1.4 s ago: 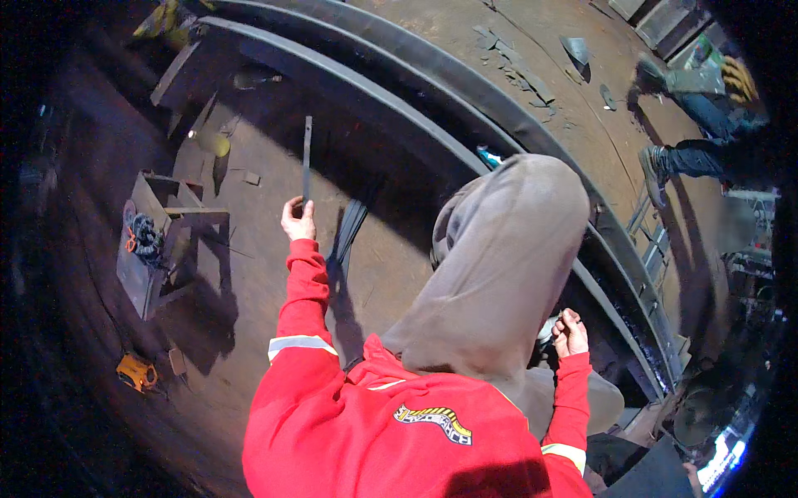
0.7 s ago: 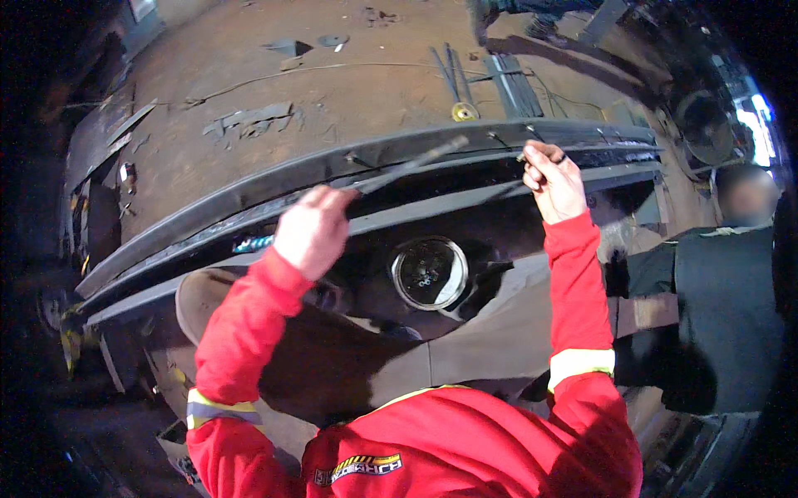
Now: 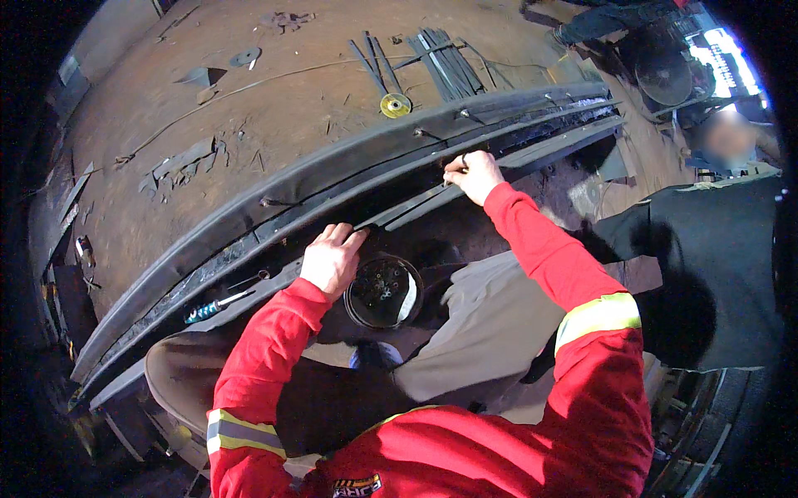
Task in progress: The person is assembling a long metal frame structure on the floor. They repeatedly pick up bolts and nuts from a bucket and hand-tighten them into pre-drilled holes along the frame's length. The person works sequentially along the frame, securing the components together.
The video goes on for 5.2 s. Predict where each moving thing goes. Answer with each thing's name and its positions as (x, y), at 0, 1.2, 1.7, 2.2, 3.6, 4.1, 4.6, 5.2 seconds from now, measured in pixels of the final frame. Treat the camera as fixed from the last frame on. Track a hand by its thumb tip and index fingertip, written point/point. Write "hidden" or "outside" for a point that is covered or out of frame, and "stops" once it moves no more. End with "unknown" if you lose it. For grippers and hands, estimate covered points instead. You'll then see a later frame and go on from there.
flat dark metal strip: (407, 207) (407, 211) (404, 210) (394, 218) (374, 227) (362, 230) (352, 235) (347, 240)
left hand: (352, 253)/(364, 231) (354, 255)/(358, 234) (349, 259)/(356, 234) (351, 262)/(351, 238) (300, 292)/(284, 258) (298, 286)/(290, 256) (300, 287)/(286, 256) (300, 292)/(289, 265)
right hand: (446, 176)/(448, 170) (446, 182)/(444, 179) (451, 184)/(447, 182) (461, 198)/(449, 184) (466, 202)/(450, 184) (439, 211)/(424, 200) (353, 234)/(359, 221) (358, 233)/(360, 229)

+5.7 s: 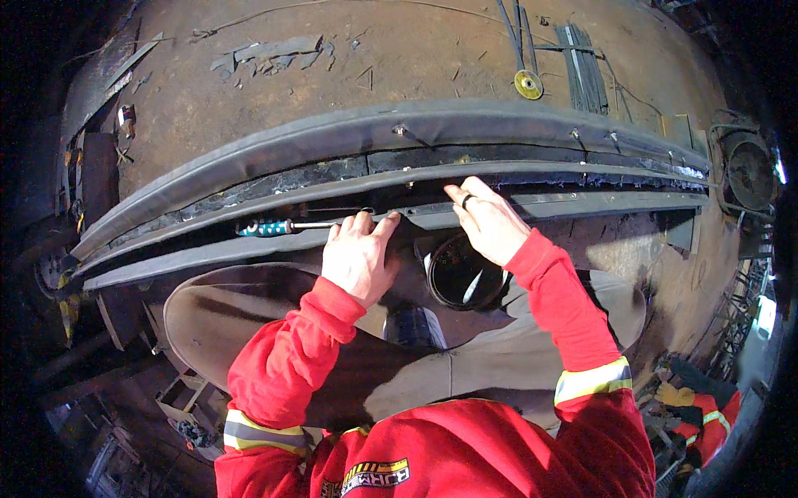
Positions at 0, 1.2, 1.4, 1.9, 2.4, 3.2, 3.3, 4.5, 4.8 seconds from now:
flat dark metal strip: (451, 209) (500, 203) (494, 201) (493, 201) (493, 201) (494, 201) (496, 201) (484, 196) (484, 196)
left hand: (390, 256)/(394, 214) (387, 255)/(392, 212) (391, 257)/(392, 209) (393, 255)/(393, 212) (393, 255)/(393, 212) (392, 253)/(391, 211) (392, 252)/(392, 212) (227, 344)/(227, 345) (304, 320)/(289, 321)
right hand: (458, 210)/(453, 190) (399, 203)/(400, 185) (404, 204)/(411, 194) (413, 205)/(404, 187) (411, 203)/(406, 192) (414, 211)/(414, 198) (415, 220)/(414, 202) (488, 192)/(470, 130) (526, 186)/(515, 128)

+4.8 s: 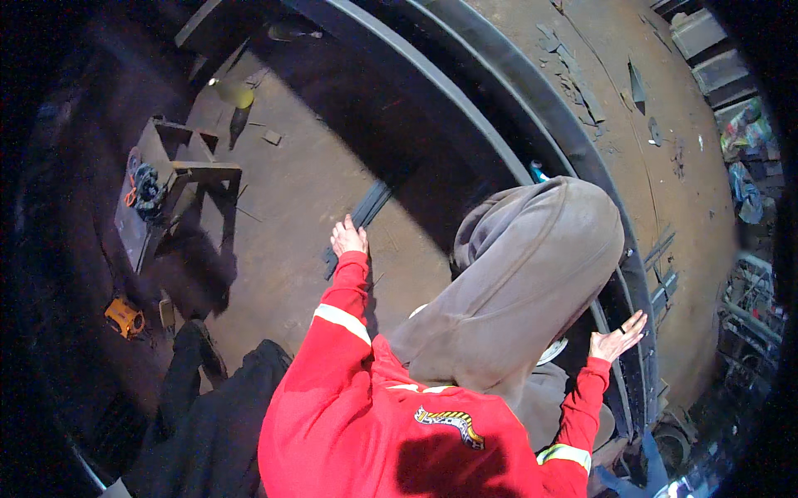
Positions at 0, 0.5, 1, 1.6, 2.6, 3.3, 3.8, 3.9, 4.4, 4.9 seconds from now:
flat dark metal strip: hidden hidden hidden (358, 192) (448, 107) (528, 34) (658, 240) (657, 258) (643, 305) (633, 303)
left hand: (359, 228)/(346, 215) (354, 223)/(346, 220) (359, 222)/(350, 214) (353, 214)/(352, 207) (424, 151)/(426, 136) (487, 73)/(495, 63) (651, 224)/(654, 220) (651, 242)/(653, 237) (629, 289)/(634, 283) (624, 289)/(627, 282)
right hand: (607, 330)/(643, 309) (595, 323)/(635, 292) (595, 325)/(635, 295) (607, 350)/(592, 346) (584, 337)/(569, 321) (616, 327)/(578, 333) (614, 312)/(577, 348) (622, 313)/(583, 341) (631, 356)/(630, 352) (626, 335)/(628, 324)

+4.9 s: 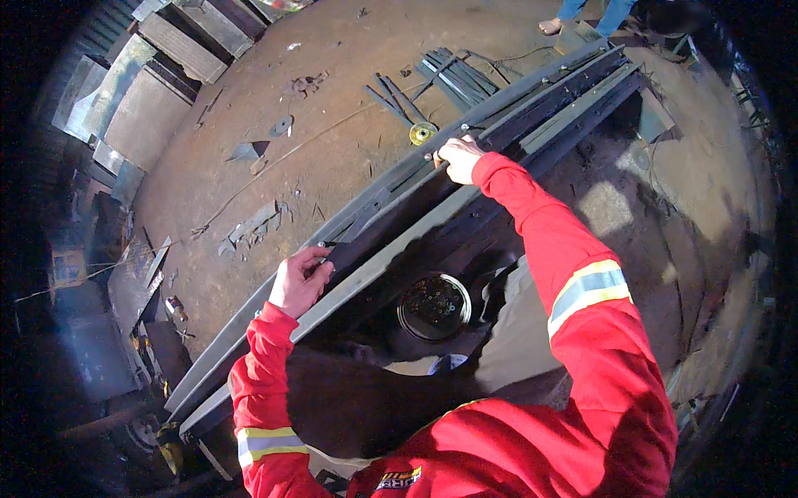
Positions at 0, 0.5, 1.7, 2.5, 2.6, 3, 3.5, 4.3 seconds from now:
flat dark metal strip: (379, 204) (397, 209) (407, 208) (403, 207) (401, 206) (392, 200) stops
left hand: (328, 268)/(329, 256) (368, 253)/(370, 239) (376, 256)/(376, 244) (376, 250)/(375, 245) (374, 249)/(374, 243) (358, 250)/(356, 244) (353, 251)/(349, 246) (352, 252)/(349, 246)
right hand: (454, 167)/(440, 166) (397, 213)/(404, 227) (419, 193)/(421, 203) (412, 207)/(425, 197) (410, 209)/(424, 199) (476, 175)/(475, 172) (451, 173)/(459, 174) (445, 178)/(449, 178)

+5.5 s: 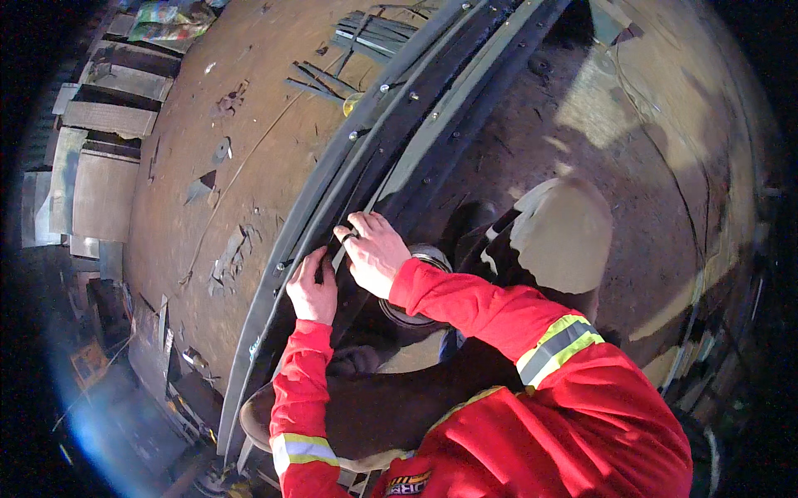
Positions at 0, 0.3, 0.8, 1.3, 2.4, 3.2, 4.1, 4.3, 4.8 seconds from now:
flat dark metal strip: (349, 199) (320, 237) (319, 258) (315, 259) (345, 204) stops
left hand: (324, 259)/(321, 249) (310, 279)/(301, 275) (305, 296)/(298, 296) (300, 295)/(294, 297) (329, 233)/(312, 230) stops
right hand: (349, 253)/(342, 229) (340, 235)/(338, 225) stops

